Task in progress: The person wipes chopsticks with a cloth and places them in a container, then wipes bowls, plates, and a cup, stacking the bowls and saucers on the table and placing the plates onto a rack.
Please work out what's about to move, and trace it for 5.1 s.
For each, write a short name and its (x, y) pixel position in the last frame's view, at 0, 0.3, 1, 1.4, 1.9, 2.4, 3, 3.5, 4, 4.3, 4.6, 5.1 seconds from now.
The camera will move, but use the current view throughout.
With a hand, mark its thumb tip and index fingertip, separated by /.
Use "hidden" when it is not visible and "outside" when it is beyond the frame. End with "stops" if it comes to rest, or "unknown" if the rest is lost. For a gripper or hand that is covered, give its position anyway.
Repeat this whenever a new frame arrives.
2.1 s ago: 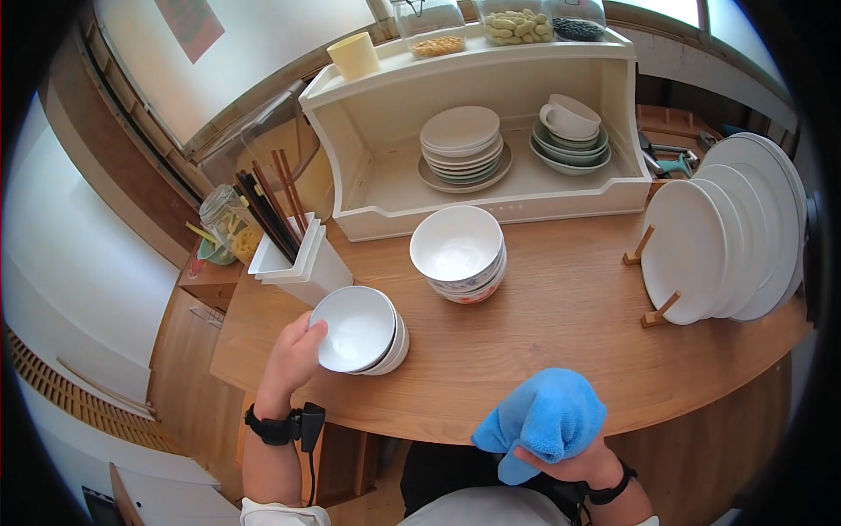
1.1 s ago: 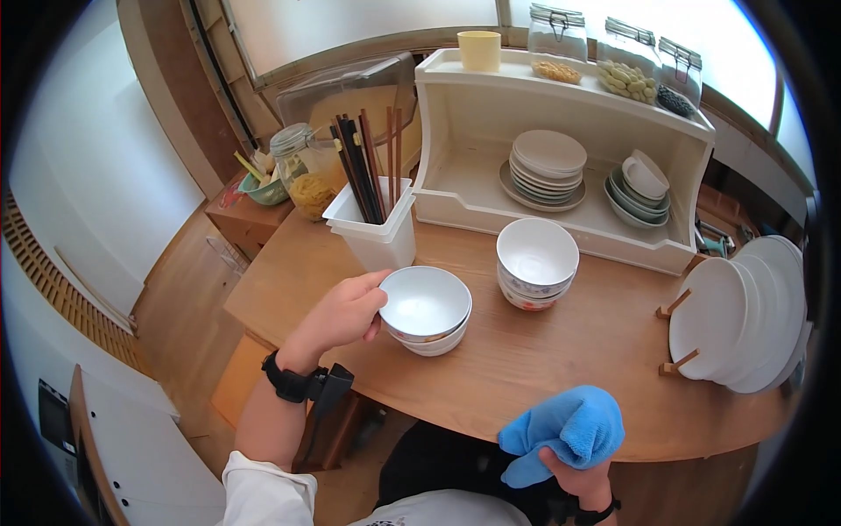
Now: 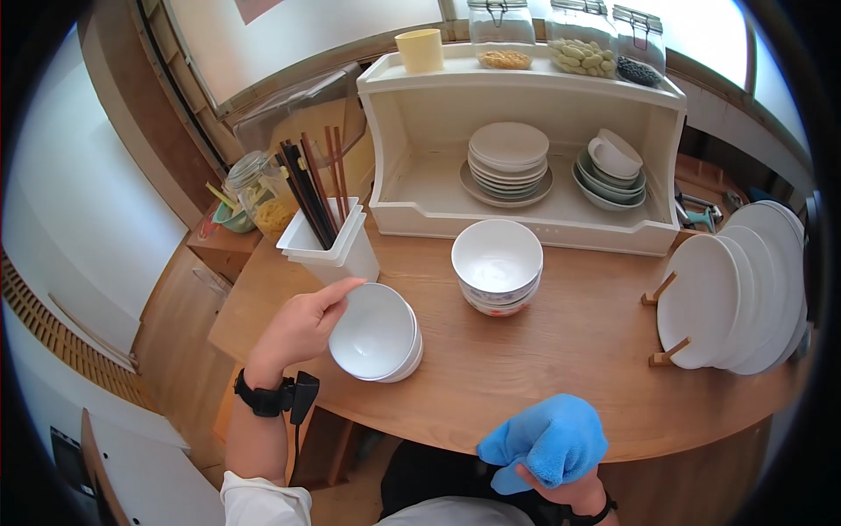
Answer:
blue cloth: (549, 441) (552, 440) (546, 445) (548, 451) (576, 414) (601, 407) (548, 455) (544, 462) (560, 464) (597, 412) (598, 428) (555, 409)
white bowl with blue pattern: (497, 259) (497, 259) (497, 259) (500, 258) (526, 334) (527, 429) (507, 442) (510, 445) (520, 447) (479, 403) (519, 456) (540, 477)
left hand: (343, 305)/(357, 283) (352, 306)/(371, 282) (475, 265)/(458, 229) (469, 261)/(445, 256) (466, 307)/(471, 278) (508, 489)/(522, 390) (503, 524)/(494, 404) (500, 518)/(501, 411) (503, 522)/(521, 417) (401, 413)/(450, 340) (516, 520)/(520, 423) (501, 515)/(512, 443)
right hand: (517, 463)/(528, 455) (507, 466)/(511, 456) (505, 470)/(522, 467) (519, 475)/(529, 477) (576, 447)/(577, 404) (572, 434)/(579, 388) (495, 499)/(482, 464) (486, 502)/(468, 470) (502, 512)/(484, 470) (559, 460)/(588, 415) (568, 444)/(585, 394) (540, 452)/(528, 412)

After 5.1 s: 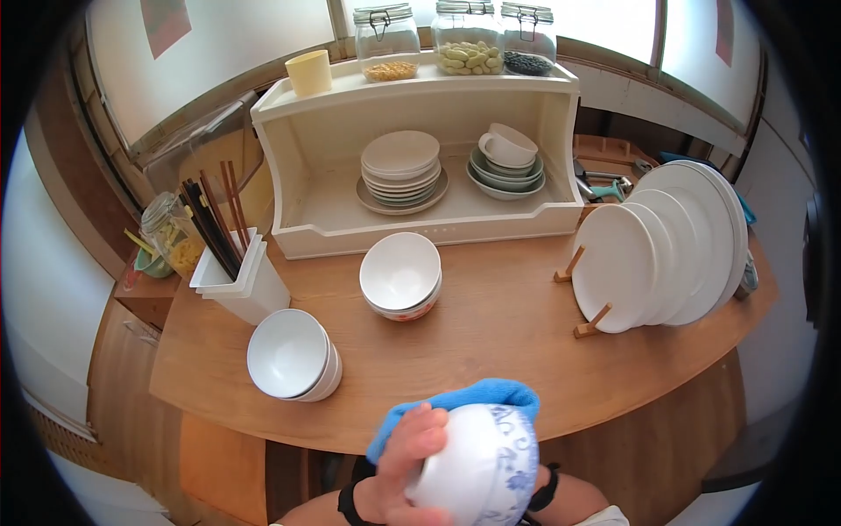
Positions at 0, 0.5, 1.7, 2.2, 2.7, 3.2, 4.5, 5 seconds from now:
blue cloth: (473, 397) (476, 410) (528, 446) (534, 429) (530, 429) (522, 445) (486, 430) (482, 432)
white bowl with blue pattern: (478, 464) (474, 472) (453, 461) (468, 469) (436, 485) (427, 463) (280, 350) (279, 349)
left hand: (451, 507)/(431, 436) outside/(443, 496) (448, 515)/(434, 505) (451, 490)/(425, 482) (414, 462)/(413, 433) (407, 448)/(418, 416) (254, 327)/(255, 324) (246, 319)/(254, 336)
right hand: (469, 441)/(447, 405) (411, 465)/(414, 417) (474, 440)/(492, 399) (443, 464)/(441, 403) (459, 447)/(436, 403) (441, 485)/(437, 412) (442, 441)/(457, 392) (453, 451)/(460, 408)

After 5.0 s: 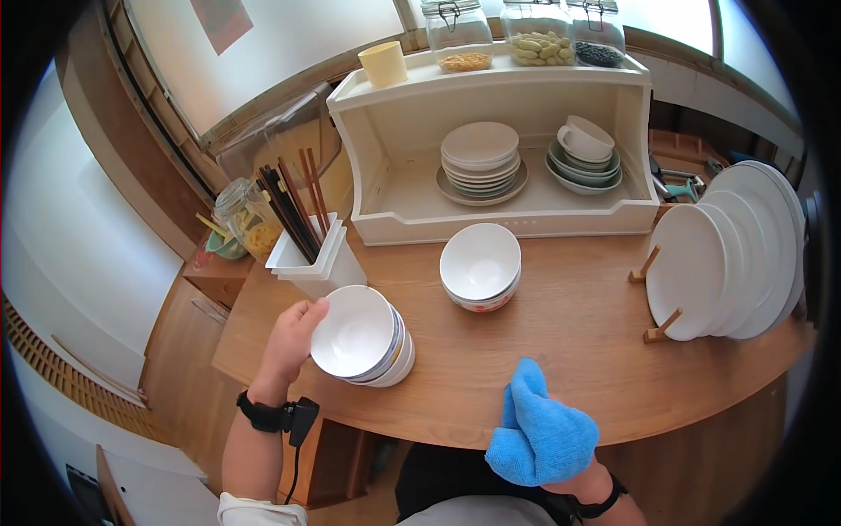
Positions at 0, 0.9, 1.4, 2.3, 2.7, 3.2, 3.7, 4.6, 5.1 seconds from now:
blue cloth: (541, 431) (603, 349) (596, 360) (579, 342) (531, 367) (496, 491) (554, 398) (597, 418) (576, 421)
white bowl with thin dark rim: (385, 367) (401, 337) stops
white ribbed bowl: (393, 373) (403, 344) stops
white ribbed bowl: (401, 377) (408, 350) stops
white bowl with blue pattern: (352, 331) (376, 295) stops
white bowl with gray flowers: (480, 262) (480, 262) (479, 262) (466, 380) (470, 392) (481, 414) (481, 464) (503, 483) (497, 458)
left hand: (321, 300)/(327, 318) (348, 309)/(364, 298) (375, 418)/(367, 382) (425, 367)/(465, 346) (470, 424)/(459, 356) (521, 473)/(467, 377) (496, 480)/(501, 423) (498, 512)/(504, 477) (489, 512)/(493, 477)
right hand: (510, 447)/(525, 404) (589, 337)/(611, 282) (510, 247)/(522, 233) (569, 360)/(565, 311) (510, 411)/(488, 388) (485, 430)/(485, 391) (532, 477)/(543, 437) (612, 438)/(560, 386) (593, 421)/(556, 377)

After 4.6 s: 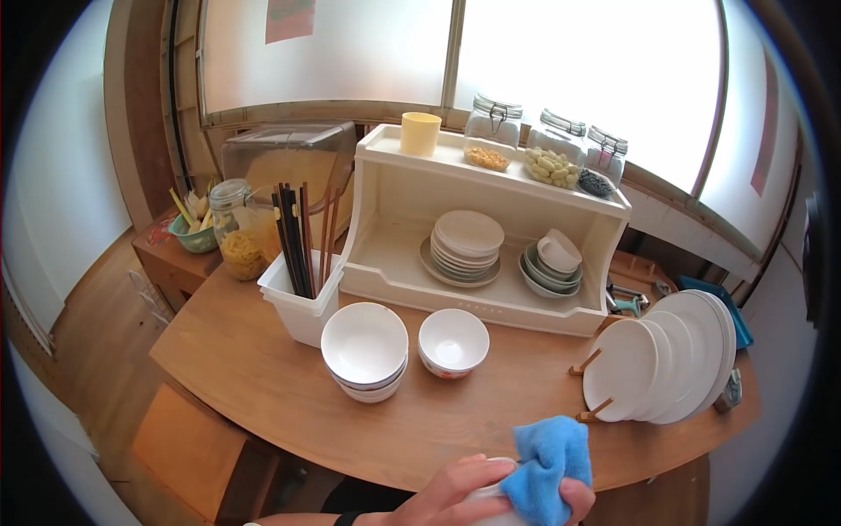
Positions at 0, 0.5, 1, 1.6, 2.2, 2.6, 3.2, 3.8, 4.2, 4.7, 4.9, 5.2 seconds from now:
blue cloth: (549, 467) (528, 470) (524, 474) (496, 488) (510, 458) (530, 489) (513, 482) (467, 507) (477, 503) (480, 489) (480, 483) (447, 501)
white bowl with gray flowers: (497, 504) (485, 488) (471, 488) (469, 470) (498, 503) (481, 506) (462, 476) (425, 492) (422, 490) (424, 475) (418, 478) (391, 466)
left hand: outside/(503, 496) outside/(489, 499) outside/(477, 503) (467, 518)/(473, 494) outside/(476, 500) (456, 519)/(456, 488) (436, 498)/(433, 459) (438, 506)/(440, 472) (425, 491)/(434, 463) (435, 480)/(442, 467) (438, 498)/(452, 480) (431, 496)/(443, 477)
right hand: (571, 473)/(524, 440) (552, 464)/(516, 435) (542, 474)/(502, 443) (520, 486)/(512, 460) (505, 482)/(480, 460) (476, 517)/(483, 477) (460, 514)/(491, 470) (473, 507)/(484, 470) (514, 484)/(475, 466) (456, 522)/(478, 468) (470, 503)/(468, 471) outside/(450, 503)

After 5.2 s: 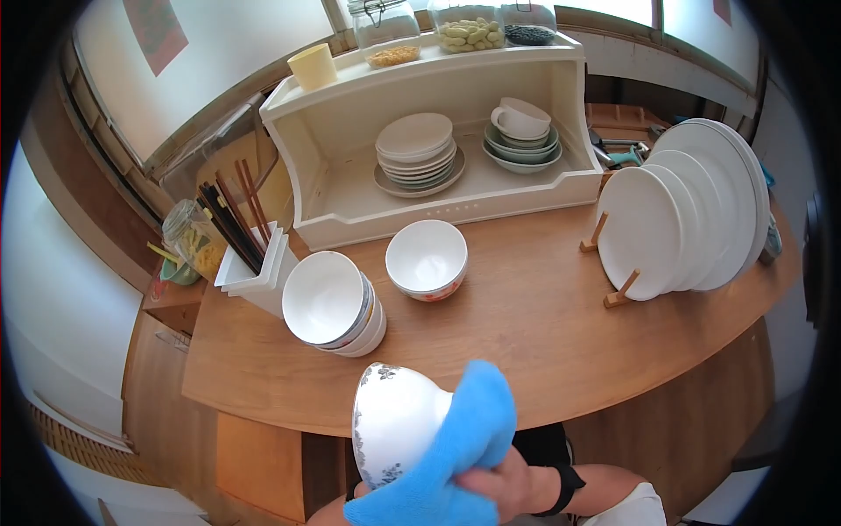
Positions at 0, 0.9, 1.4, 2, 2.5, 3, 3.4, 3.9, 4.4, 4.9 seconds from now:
blue cloth: (453, 454) (517, 409) (510, 414) (495, 435) (489, 450) (485, 458) (483, 459) (484, 455) (484, 451) (472, 456)
white bowl with gray flowers: (398, 421) (455, 415) (437, 450) (303, 337) (304, 296) (317, 298) stops
left hand: (445, 446)/(458, 418) (433, 408)/(437, 373) (427, 479)/(398, 437) (277, 341)/(269, 315) (271, 297)/(275, 294) (271, 294)/(284, 305) (271, 298)/(286, 304) (236, 301)/(244, 299) (233, 297)/(233, 280) (222, 298)/(220, 273)
right hand: (446, 503)/(444, 462) (520, 445)/(538, 391) (457, 451)/(455, 415) (477, 460)/(469, 429) (485, 469)/(476, 435) (482, 475)/(475, 433) (481, 473)/(473, 433) (476, 469)/(469, 442) (469, 466)/(460, 450) (456, 481)/(444, 448)

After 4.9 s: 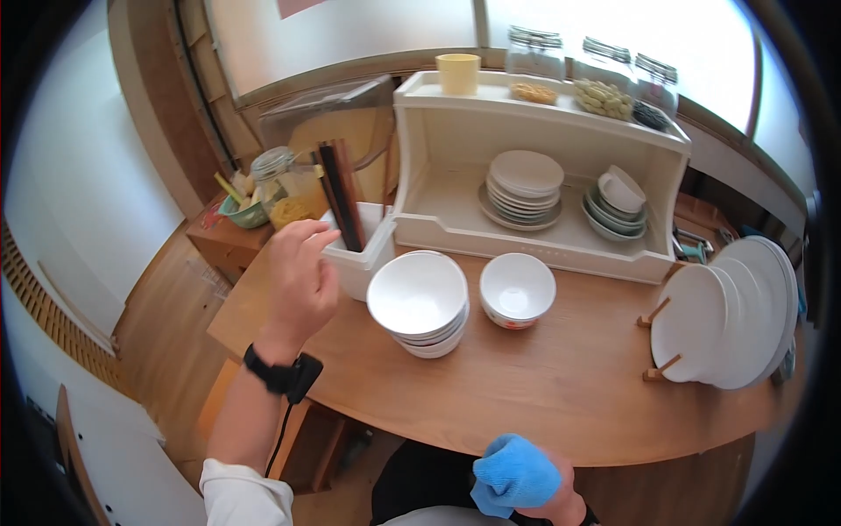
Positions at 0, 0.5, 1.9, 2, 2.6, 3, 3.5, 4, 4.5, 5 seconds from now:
blue cloth: (514, 475) (515, 481) (618, 412) (618, 416) (569, 458) (558, 471) (570, 459) (557, 454) (605, 437) (604, 456)
white bowl with gray flowers: (518, 287) (490, 277) (572, 385) (572, 395) (546, 428) (543, 428) (544, 429) (522, 405) (549, 463) (557, 457)
left hand: (326, 261)/(338, 237) (564, 285)/(557, 265) (573, 357)/(574, 340) (572, 413)/(577, 359) (566, 484)/(548, 387) (561, 486)/(542, 403) (555, 483)/(536, 401) (538, 451)/(506, 371) (548, 509)/(567, 432) (561, 499)/(576, 426)
right hand: (489, 495)/(492, 463) (502, 492)/(511, 460) (578, 445)/(601, 408) (582, 433)/(606, 399) (530, 465)/(555, 414) (532, 461)/(549, 413) (533, 468)/(545, 416) (554, 473)/(555, 427) (577, 443)/(608, 413) (582, 443)/(605, 413)

